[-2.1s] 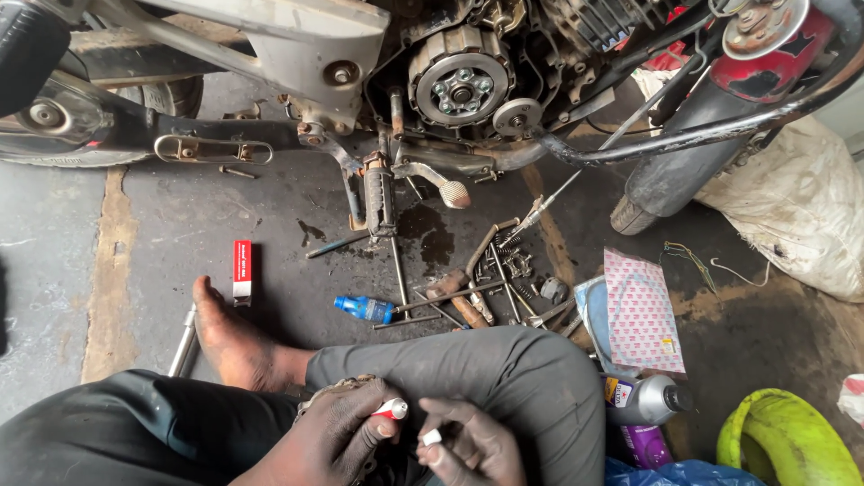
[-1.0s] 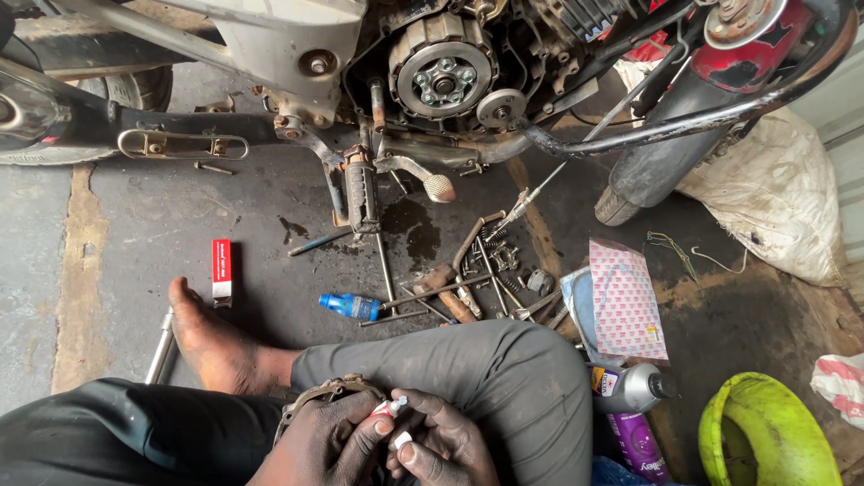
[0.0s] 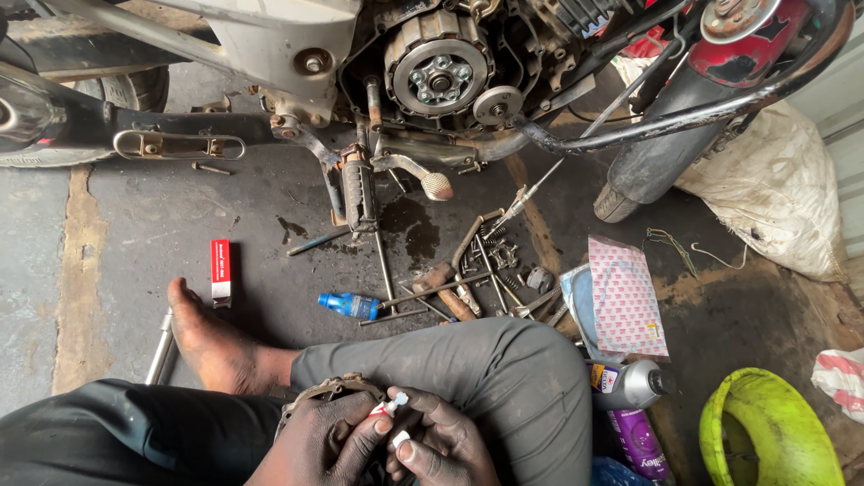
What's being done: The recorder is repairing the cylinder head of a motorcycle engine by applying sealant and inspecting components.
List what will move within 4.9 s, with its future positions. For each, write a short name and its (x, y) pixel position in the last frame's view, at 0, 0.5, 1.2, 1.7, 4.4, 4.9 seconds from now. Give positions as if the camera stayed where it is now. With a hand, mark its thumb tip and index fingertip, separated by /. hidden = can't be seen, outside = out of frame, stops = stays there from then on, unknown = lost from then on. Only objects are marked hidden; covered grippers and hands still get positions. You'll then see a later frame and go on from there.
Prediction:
small red sealant tube: (381, 410) (379, 410) (246, 372) (262, 389) hidden hidden
small white tube cap: (401, 439) (400, 439) (444, 430) (459, 411) hidden hidden
metal cylinder head cover with rocker arms: (321, 400) (321, 400) (334, 431) (346, 435) hidden hidden
left hand: (387, 423)/(368, 433) (386, 422)/(366, 431) (301, 383)/(279, 365) (306, 424)/(280, 359) unknown
right hand: (406, 452)/(390, 397) (406, 450)/(390, 396) (443, 438)/(441, 375) (462, 419)/(457, 361) (435, 393)/(410, 386) (435, 388)/(413, 384)

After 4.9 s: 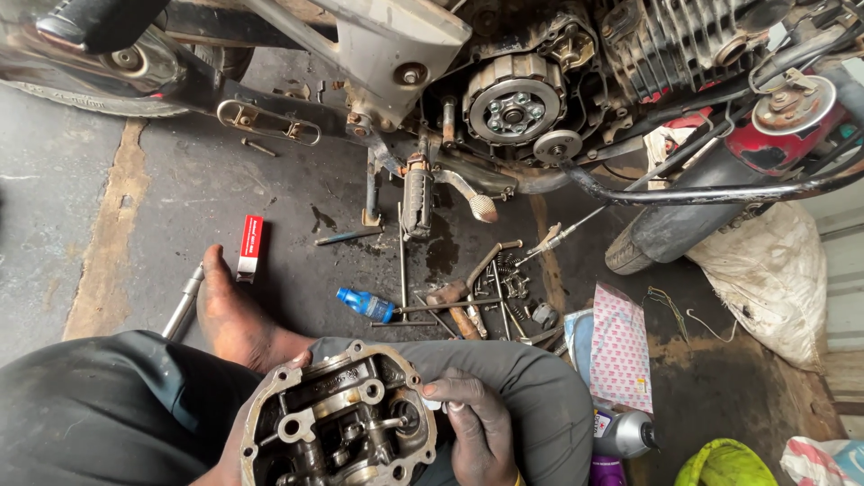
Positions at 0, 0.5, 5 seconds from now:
metal cylinder head cover with rocker arms: hidden (324, 414) (290, 377)
right hand: (451, 399)/(430, 392) (446, 405)/(423, 395) (372, 426)/(354, 381)

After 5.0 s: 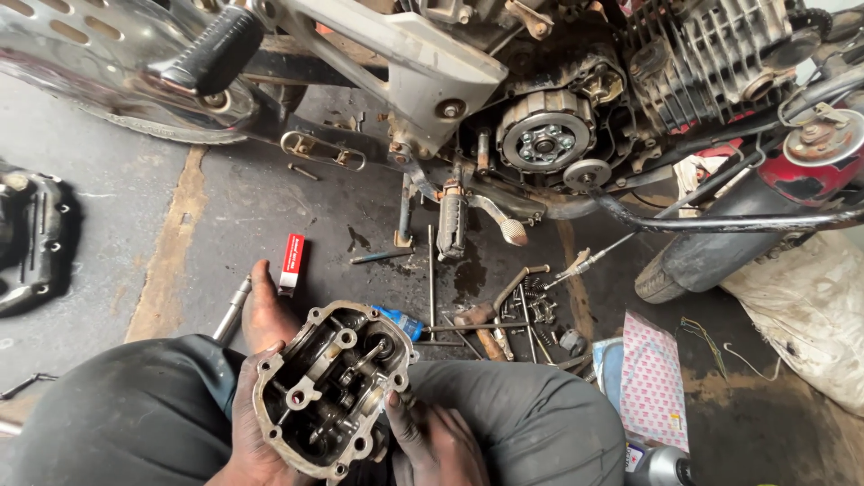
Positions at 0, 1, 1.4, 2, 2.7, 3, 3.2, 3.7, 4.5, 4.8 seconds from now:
small red sealant tube: hidden hidden hidden hidden hidden hidden hidden hidden (341, 371) (289, 384)
metal cylinder head cover with rocker arms: (333, 389) (329, 387) (341, 397) (343, 403) (349, 396) (356, 394) (355, 396) (331, 392) (435, 430) (421, 424)
left hand: (276, 349)/(316, 344) (269, 344)/(318, 334) (276, 342)/(329, 337) (281, 341)/(335, 339) (280, 341)/(331, 338) (281, 341)/(330, 338) (278, 343)/(327, 338) (264, 340)/(315, 334) (347, 375)/(382, 382) (311, 386)/(341, 392)
right hand: (405, 442)/(393, 396) (428, 441)/(399, 388) (418, 427)/(393, 385) (412, 430)/(385, 412) (396, 464)/(368, 442) (415, 440)/(391, 408) (404, 441)/(385, 401) (389, 472)/(365, 428) (440, 409)/(434, 375) (446, 396)/(445, 362)

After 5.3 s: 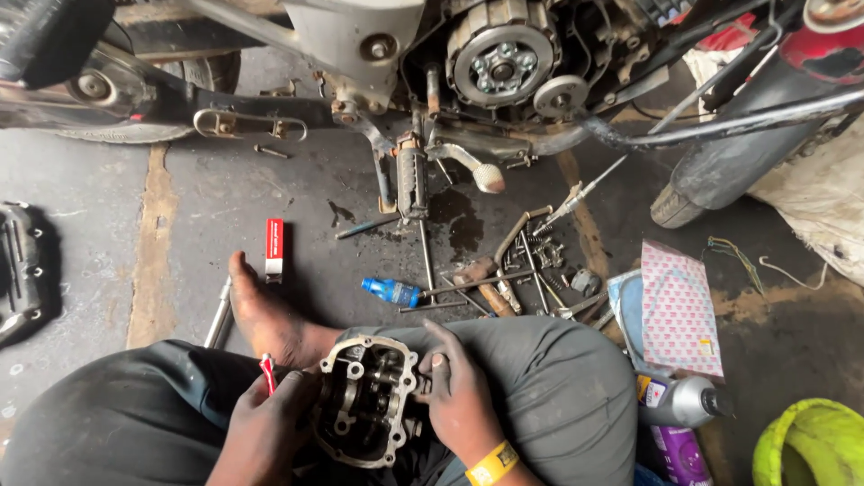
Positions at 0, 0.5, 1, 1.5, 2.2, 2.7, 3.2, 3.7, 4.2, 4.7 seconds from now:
small red sealant tube: (269, 374) (293, 404) (283, 366) (287, 366) (294, 370) (324, 392) (324, 392) (319, 393) stops
metal cylinder head cover with rocker arms: (367, 400) (350, 415) (341, 435) (358, 417) (346, 459) stops
left hand: (298, 377)/(310, 374) (324, 419)/(309, 389) (300, 375)/(303, 375) (303, 374)/(308, 371) (301, 380)/(313, 379) (330, 411)/(350, 402) (328, 406)/(344, 418) (324, 406)/(337, 421) stops
right hand: (432, 360)/(421, 325) (425, 353)/(411, 330) (419, 354)/(404, 335) (392, 332)/(376, 304) (396, 323)/(383, 299) (363, 389)/(328, 359) (360, 392)/(324, 365) (357, 396)/(328, 366) (353, 406)/(328, 374) (352, 411)/(329, 377)

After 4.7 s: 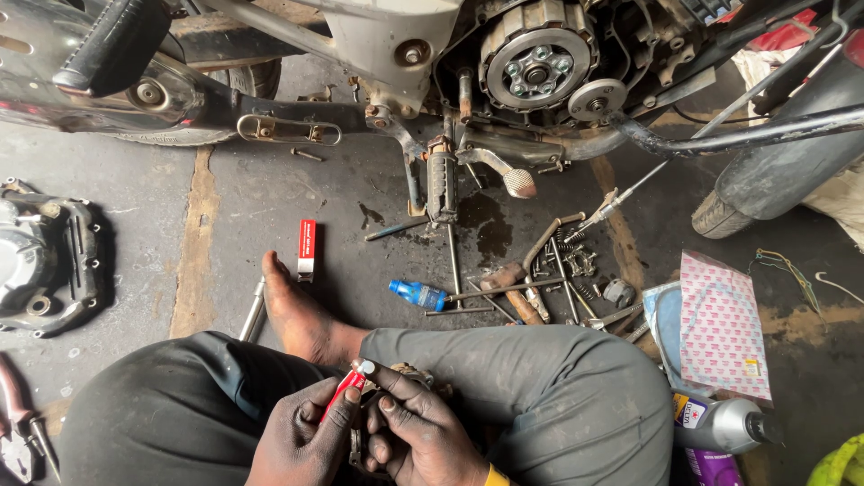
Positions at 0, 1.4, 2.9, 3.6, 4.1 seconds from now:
small red sealant tube: (348, 387) (364, 406) (359, 425) (338, 346) (376, 263)
small white tube cap: hidden hidden (384, 414) (349, 321) (344, 256)
metal cylinder head cover with rocker arms: (378, 432) (378, 432) (378, 432) (378, 432) (428, 424)
left hand: (355, 397)/(367, 410) (364, 409)/(379, 424) (367, 437)/(377, 454) (352, 362)/(361, 357) (380, 338)/(393, 370)
right hand: (385, 404)/(363, 369) (414, 372)/(426, 302) (395, 420)/(404, 349) (464, 344)/(455, 298) (540, 319)/(516, 284)

